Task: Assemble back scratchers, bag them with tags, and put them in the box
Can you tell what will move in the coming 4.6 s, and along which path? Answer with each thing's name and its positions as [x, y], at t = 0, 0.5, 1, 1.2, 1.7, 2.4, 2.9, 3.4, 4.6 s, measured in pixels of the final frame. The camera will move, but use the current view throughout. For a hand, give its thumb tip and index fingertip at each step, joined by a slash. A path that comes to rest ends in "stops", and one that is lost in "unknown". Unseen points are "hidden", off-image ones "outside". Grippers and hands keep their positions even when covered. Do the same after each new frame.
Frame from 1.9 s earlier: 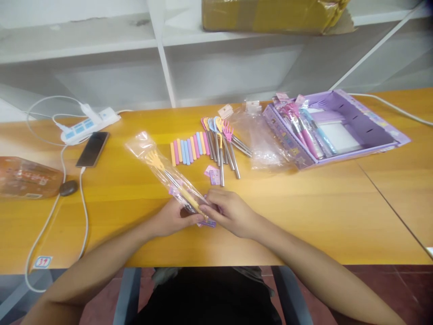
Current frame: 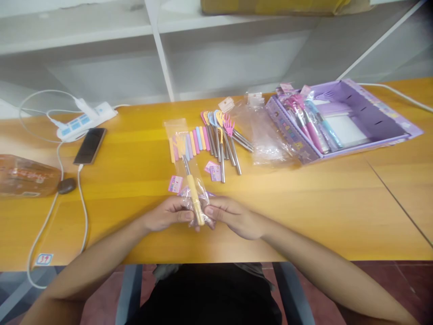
yellow back scratcher with handle: [191, 183] [202, 181] [208, 206] [201, 244] [198, 249] [200, 253] [199, 255] [204, 253] [205, 253]
clear plastic bag: [187, 173] [203, 170] [208, 209] [201, 244] [198, 243] [199, 243] [198, 246] [203, 242] [205, 241]
purple paper tag: hidden hidden hidden [214, 200] [205, 202] [208, 194] [205, 199] [208, 188] [207, 186]
left hand: [196, 217]/[204, 224] [197, 217]/[202, 225] [187, 202]/[190, 206] [181, 182]/[183, 171] [187, 181]/[184, 180] [195, 204]/[199, 195] [192, 189]/[194, 186] [192, 200]/[186, 185] [186, 207]/[202, 185]
right hand: [205, 210]/[208, 228] [201, 214]/[203, 224] [204, 196]/[206, 203] [193, 241]/[204, 242] [204, 200]/[207, 206] [210, 193]/[207, 190] [210, 198]/[206, 190] [213, 186]/[213, 179] [212, 185]/[209, 178]

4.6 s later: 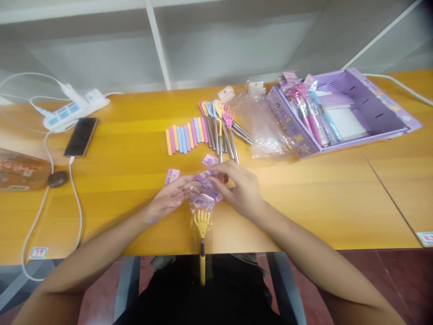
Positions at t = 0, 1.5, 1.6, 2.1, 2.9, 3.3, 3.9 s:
purple paper tag: [205, 180] [201, 181] [200, 184] [200, 192] [200, 194] [197, 194] [196, 195]
left hand: [183, 201]/[200, 179] [173, 196]/[199, 174] [173, 196]/[200, 174] [175, 197]/[201, 173] [197, 202]/[204, 181] [201, 202]/[201, 195] [200, 205]/[202, 197]
right hand: [210, 178]/[207, 171] [213, 179]/[201, 176] [213, 181]/[201, 178] [213, 186]/[205, 189] [210, 183]/[209, 172] [206, 198]/[201, 195] [209, 205]/[201, 207]

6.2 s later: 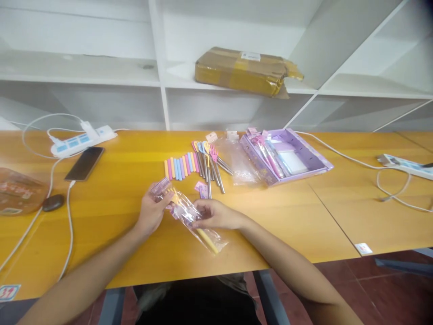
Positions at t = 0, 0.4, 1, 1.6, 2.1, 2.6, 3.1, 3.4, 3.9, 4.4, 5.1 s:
yellow back scratcher with handle: [193, 222] [212, 201] [282, 156] stops
clear plastic bag: [190, 218] [210, 197] [281, 153] stops
purple paper tag: [160, 188] [190, 170] hidden hidden hidden hidden hidden hidden hidden hidden hidden
yellow claw on telescopic metal rod: [208, 170] [208, 170] [208, 170] [208, 170] [208, 170] [208, 170] [216, 171] [215, 171] [213, 172] [250, 164] [231, 161]
yellow handle sleeve: [166, 170] [166, 170] [166, 170] [166, 170] [166, 170] [166, 170] [162, 171] [161, 174] [155, 166] [182, 178] [191, 189]
left hand: [175, 192]/[168, 187] [171, 191]/[172, 187] [177, 195]/[177, 194] [178, 198]/[177, 199] [179, 198]/[179, 200] [167, 177]/[165, 172] [167, 176]/[166, 177] [166, 178]/[163, 173] [157, 172]/[160, 169] [179, 180]/[182, 182] [186, 188]/[188, 189]
right hand: [192, 229]/[192, 219] [215, 203]/[209, 185] [282, 160]/[279, 158] [286, 156]/[278, 158] [221, 177]/[225, 181] [218, 179]/[216, 180] [211, 187]/[208, 186] [210, 186]/[211, 178] [215, 184]/[215, 168] [226, 172]/[220, 176] [222, 177]/[215, 183]

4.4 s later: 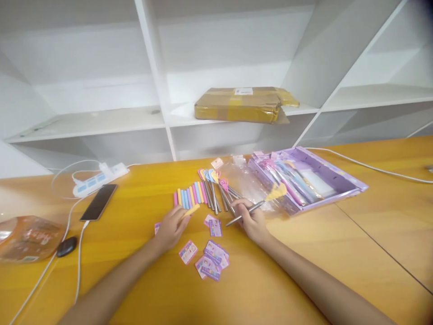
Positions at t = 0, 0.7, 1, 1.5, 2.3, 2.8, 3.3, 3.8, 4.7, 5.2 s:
yellow claw on telescopic metal rod: [257, 206] [242, 214] [247, 216] [235, 232] [239, 221] [233, 213] [227, 208] [218, 217] [217, 214] [219, 183]
yellow handle sleeve: [191, 211] [200, 222] [204, 217] [190, 239] [199, 234] [195, 229] [191, 223] [193, 226] [169, 219] [131, 193]
left hand: [187, 215]/[190, 217] [195, 225]/[197, 225] [202, 219]/[203, 224] [187, 240]/[189, 244] [193, 235]/[199, 237] [192, 230]/[198, 233] [191, 224]/[194, 221] [193, 229]/[194, 229] [183, 209]/[176, 224] [141, 188]/[131, 200]
right hand: [236, 205]/[230, 208] [231, 211]/[226, 218] [235, 212]/[226, 217] [221, 233]/[213, 244] [227, 218]/[220, 229] [236, 210]/[223, 212] [242, 195]/[239, 204] [228, 211]/[222, 219] [230, 204]/[236, 225] [277, 170]/[287, 183]

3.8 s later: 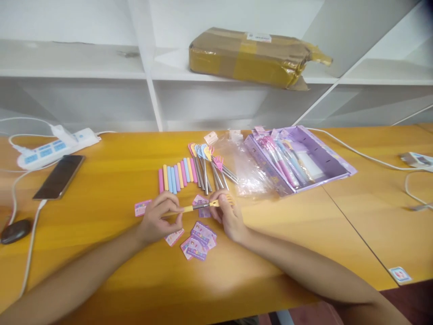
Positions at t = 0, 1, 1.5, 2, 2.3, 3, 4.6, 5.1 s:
yellow claw on telescopic metal rod: [211, 204] [207, 198] [213, 161] [209, 154] [202, 140] [201, 154] [213, 141] [214, 144]
yellow handle sleeve: [179, 210] [150, 203] [97, 170] [84, 161] [83, 148] [162, 158] [84, 144] [85, 147]
left hand: [179, 212]/[180, 214] [167, 191]/[158, 208] [111, 163]/[98, 178] [99, 150]/[89, 167] [83, 132]/[87, 152] [165, 150]/[156, 164] [94, 138]/[84, 153] [100, 139]/[89, 152]
right hand: [222, 195]/[213, 203] [226, 187]/[228, 209] [281, 149]/[287, 165] [286, 142]/[291, 158] [274, 123]/[280, 140] unknown

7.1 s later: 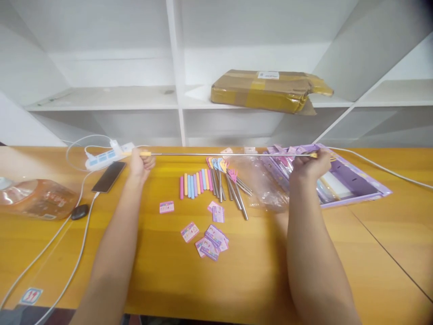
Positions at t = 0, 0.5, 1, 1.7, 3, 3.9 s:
yellow claw on telescopic metal rod: [242, 154] [239, 158] [250, 156] [222, 168] [192, 155] [213, 179]
yellow handle sleeve: [138, 153] [137, 155] [148, 157] [193, 168] [184, 177] [199, 197]
clear plastic bag: hidden hidden hidden hidden [265, 175] [199, 188]
left hand: [144, 146]/[137, 159] [147, 147]/[139, 160] [161, 153]/[151, 162] [198, 159]/[192, 168] [187, 175]/[188, 171] [199, 197]/[211, 203]

